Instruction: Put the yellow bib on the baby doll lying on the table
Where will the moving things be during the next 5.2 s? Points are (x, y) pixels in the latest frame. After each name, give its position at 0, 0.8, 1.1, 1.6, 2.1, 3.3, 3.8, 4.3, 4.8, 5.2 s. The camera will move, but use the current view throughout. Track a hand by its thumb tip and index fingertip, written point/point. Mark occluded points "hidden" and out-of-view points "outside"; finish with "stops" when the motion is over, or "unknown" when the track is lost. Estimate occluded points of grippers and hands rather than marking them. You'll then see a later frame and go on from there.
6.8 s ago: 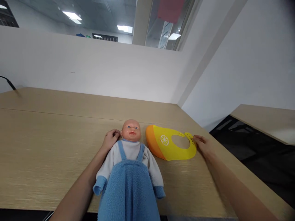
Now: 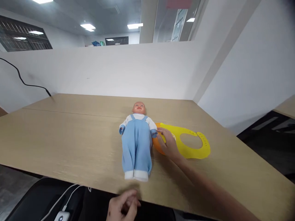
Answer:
right hand: (158, 134)/(155, 131) (141, 178)/(144, 160) (141, 177)/(144, 159) (141, 177)/(144, 159) (141, 177)/(145, 159) (141, 178)/(145, 159) (141, 178)/(145, 159) (180, 164)/(184, 156) (206, 163)/(203, 158) (193, 152)/(193, 149)

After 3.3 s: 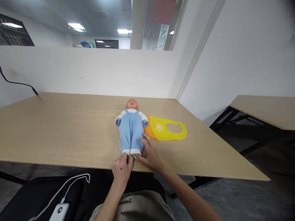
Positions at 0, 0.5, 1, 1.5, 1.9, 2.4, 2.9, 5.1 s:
yellow bib with orange pocket: (162, 128) (162, 128) (162, 128) (162, 128) (161, 127) (161, 127) (160, 124) (135, 109)
left hand: (129, 154)/(128, 159) (130, 157)/(130, 163) (123, 154)/(122, 153) (124, 155)/(121, 158) (124, 155)/(122, 158) (124, 156)/(122, 159) (124, 156)/(122, 158) (125, 99)/(125, 102)
right hand: (137, 154)/(139, 140) (137, 154)/(139, 140) (165, 142)/(168, 137) (183, 140)/(181, 137) (174, 134)/(174, 132) (164, 130)/(165, 128) (170, 123)/(168, 122) (147, 95)/(144, 96)

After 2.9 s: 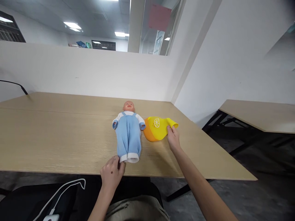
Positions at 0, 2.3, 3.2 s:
yellow bib with orange pocket: (158, 128) (133, 110) (130, 118)
left hand: (121, 160)/(119, 163) (123, 102)/(123, 105) (121, 110)/(120, 111)
right hand: (167, 126)/(165, 125) (145, 99)/(142, 99) (137, 110)/(138, 114)

